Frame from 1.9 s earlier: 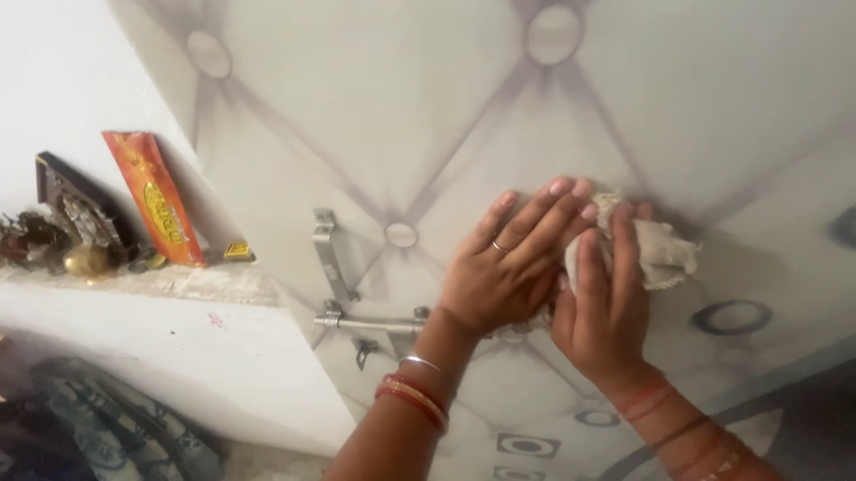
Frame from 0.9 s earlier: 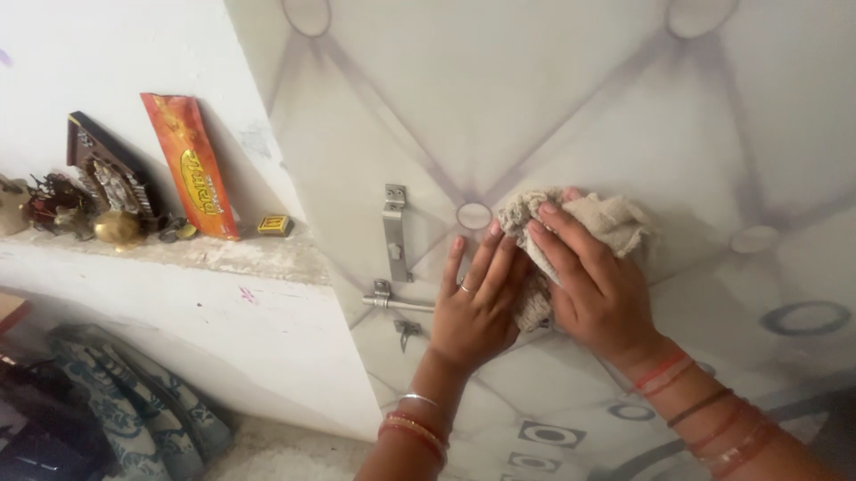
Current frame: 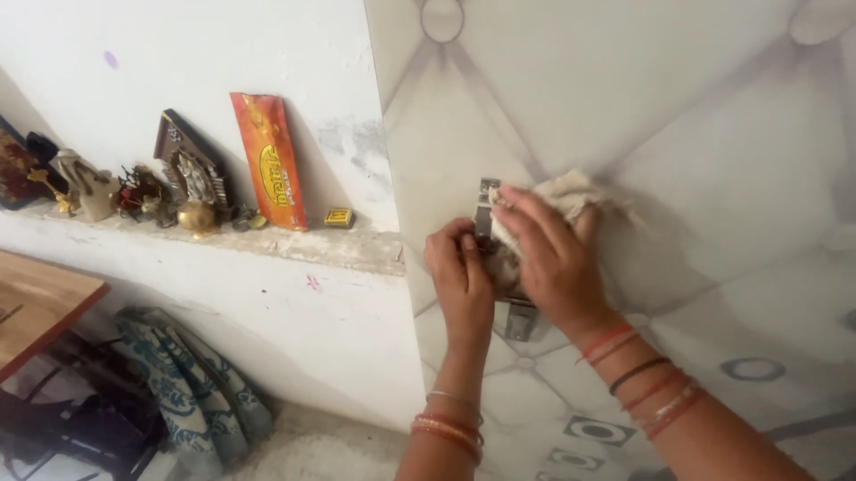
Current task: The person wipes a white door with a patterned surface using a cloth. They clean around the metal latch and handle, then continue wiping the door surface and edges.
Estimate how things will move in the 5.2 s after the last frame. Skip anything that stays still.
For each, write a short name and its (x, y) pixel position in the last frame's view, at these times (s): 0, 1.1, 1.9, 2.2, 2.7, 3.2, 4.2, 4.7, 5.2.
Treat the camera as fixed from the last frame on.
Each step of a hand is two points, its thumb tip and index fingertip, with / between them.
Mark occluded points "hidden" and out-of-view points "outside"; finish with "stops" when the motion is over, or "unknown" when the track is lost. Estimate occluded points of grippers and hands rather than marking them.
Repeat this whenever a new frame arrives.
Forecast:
beige cleaning cloth: (562, 211) (569, 228) (555, 246) (560, 249) (539, 237) (536, 229) (524, 307) (511, 308) (536, 292)
left hand: (467, 238)/(471, 223) (489, 206)/(496, 223) (482, 217)/(485, 223) (483, 220)/(483, 224) (479, 219)/(482, 235) (478, 225)/(482, 239) (483, 234)/(484, 250) stops
right hand: (534, 231)/(505, 209) (505, 250)/(508, 227) (507, 279)/(506, 258) (535, 289)/(517, 272) (506, 266)/(507, 250) (551, 237)/(526, 207) (517, 327)/(499, 295) (508, 311)/(493, 285) (517, 301)/(514, 272)

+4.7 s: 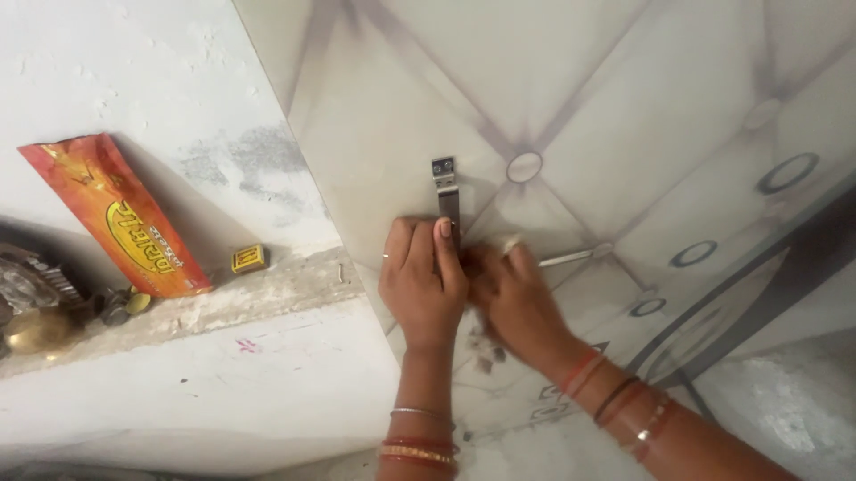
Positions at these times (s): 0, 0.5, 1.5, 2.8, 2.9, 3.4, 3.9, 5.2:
beige cleaning cloth: (488, 287) (509, 261) (508, 263) (561, 341) (528, 338) (507, 326) (494, 306) (410, 287)
left hand: (441, 221)/(445, 234) (436, 224)/(445, 239) (442, 214)/(463, 226) (466, 195)/(447, 192) (464, 230)/(455, 220) (463, 282)/(462, 255) (444, 276)/(450, 255) (411, 386)/(369, 343)
right hand: (485, 291)/(461, 270) (492, 277)/(481, 249) (479, 297)/(461, 272) (486, 336)/(488, 311) (494, 342)/(500, 325) (489, 329)/(493, 331) (476, 315)/(476, 307) (386, 312)/(372, 302)

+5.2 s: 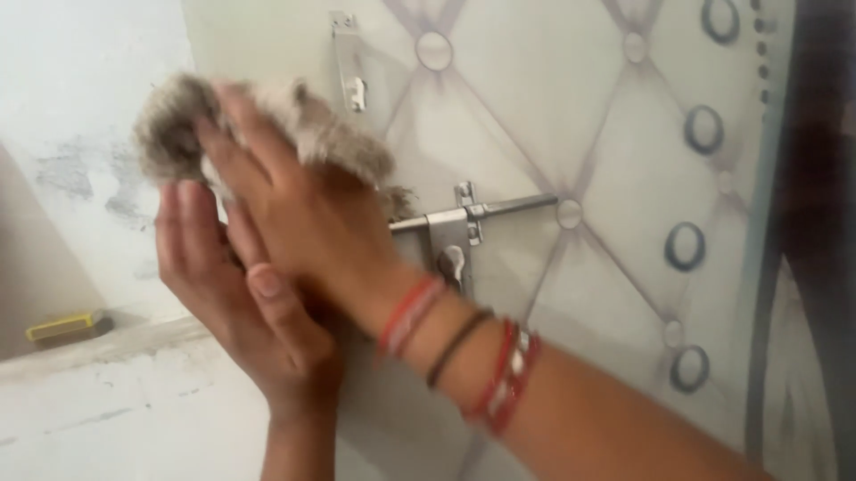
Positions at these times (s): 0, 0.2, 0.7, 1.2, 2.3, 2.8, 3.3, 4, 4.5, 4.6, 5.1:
beige cleaning cloth: (274, 134) (269, 234) (225, 130) (288, 309) (319, 273) (412, 192) (226, 86) (502, 344) (480, 240) (493, 291) (483, 281)
left hand: (253, 271)/(190, 197) (293, 299)/(225, 207) (231, 314)/(177, 246) (151, 345)/(125, 241) (208, 353)/(207, 269) (264, 312)/(258, 256) (294, 287)/(222, 249) (411, 245)/(413, 202) (404, 246)/(413, 204) (409, 232)/(413, 205) (401, 238)/(410, 206)
right hand: (240, 210)/(212, 142) (263, 275)/(250, 238) (238, 144)/(194, 107) (269, 354)/(251, 327) (311, 330)/(260, 299) (411, 198)/(379, 153) (300, 100)/(258, 56) (490, 370)/(470, 323) (483, 280)/(471, 225) (485, 308)/(474, 262) (477, 317)/(467, 272)

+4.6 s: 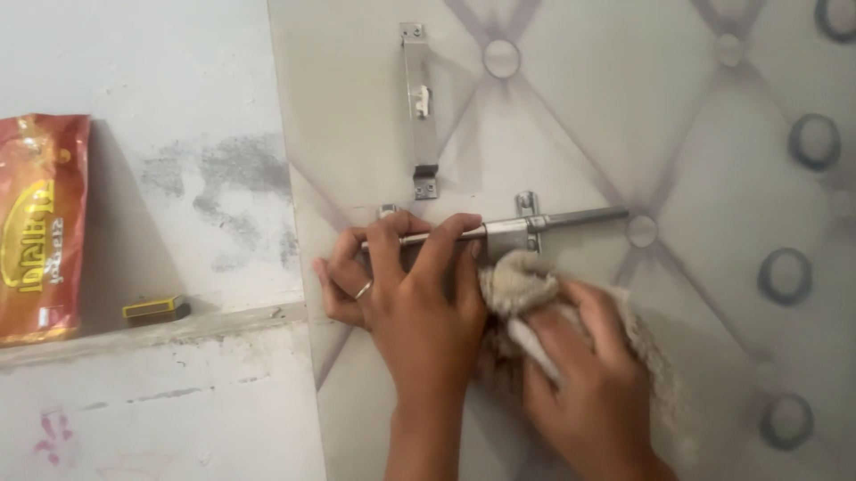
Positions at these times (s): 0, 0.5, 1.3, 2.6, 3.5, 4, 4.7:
beige cleaning cloth: (548, 321) (538, 309) (603, 319) (524, 309) (597, 332) (523, 312) (639, 261)
metal sliding latch with hasp: (506, 235) (506, 235) (500, 233) (506, 179) (497, 179) (492, 170) (515, 235)
left hand: (467, 255)/(471, 229) (458, 260)/(468, 230) (516, 243)/(455, 199) (512, 204)/(448, 227) (501, 209)/(439, 237) (502, 198)/(446, 229) (491, 241)/(510, 216)
right hand: (539, 337)/(530, 289) (530, 345)/(522, 299) (583, 351)/(590, 296) (514, 334)/(500, 287) (576, 364)/(573, 307) (506, 364)/(510, 318) (619, 290)/(649, 240)

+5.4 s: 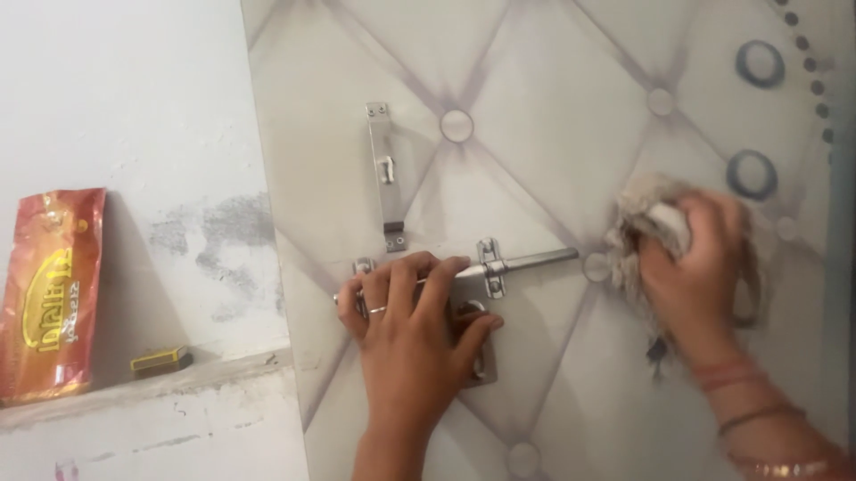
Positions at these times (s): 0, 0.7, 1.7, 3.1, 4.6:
beige cleaning cloth: (662, 234) (507, 206) (578, 316) (718, 283) (626, 279)
left hand: (493, 322)/(459, 269) (498, 317)/(458, 279) (471, 292)/(457, 270) (459, 292)/(455, 271) (474, 290)/(450, 268)
right hand: (652, 234)/(671, 208) (531, 229)/(501, 225) (550, 339)/(559, 308) (697, 305)/(699, 267) (602, 331)/(604, 292)

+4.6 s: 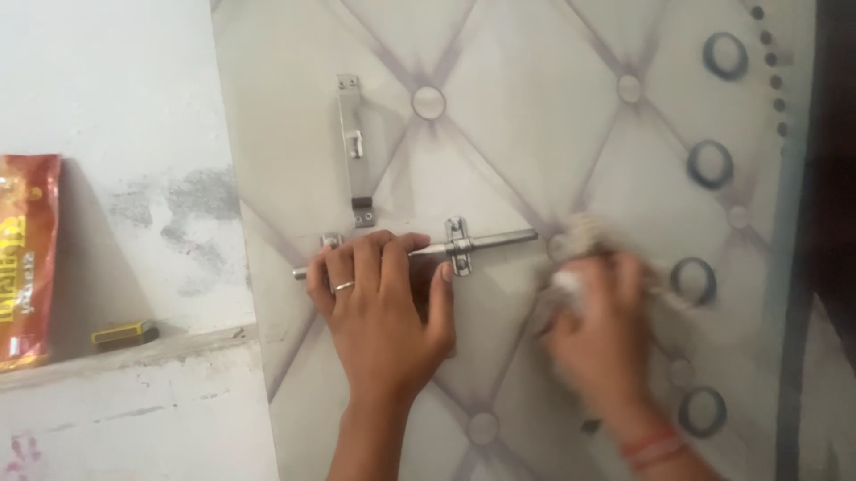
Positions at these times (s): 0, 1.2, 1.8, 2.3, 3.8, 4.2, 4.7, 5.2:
beige cleaning cloth: (588, 261) (497, 358) (481, 337) (469, 451) (453, 476) (438, 462) outside (375, 444)
left hand: (442, 268)/(419, 247) (413, 262)/(423, 247) (397, 263)/(421, 247) (394, 259)/(424, 246) (406, 455)/(374, 401) outside/(462, 478) outside/(432, 480) outside/(378, 438)
right hand: (565, 310)/(567, 272) (475, 388)/(476, 337) (464, 357)/(451, 311) (433, 421)/(431, 367) outside/(424, 471) outside/(422, 438) (531, 474)/(509, 438) (483, 411)/(429, 388)

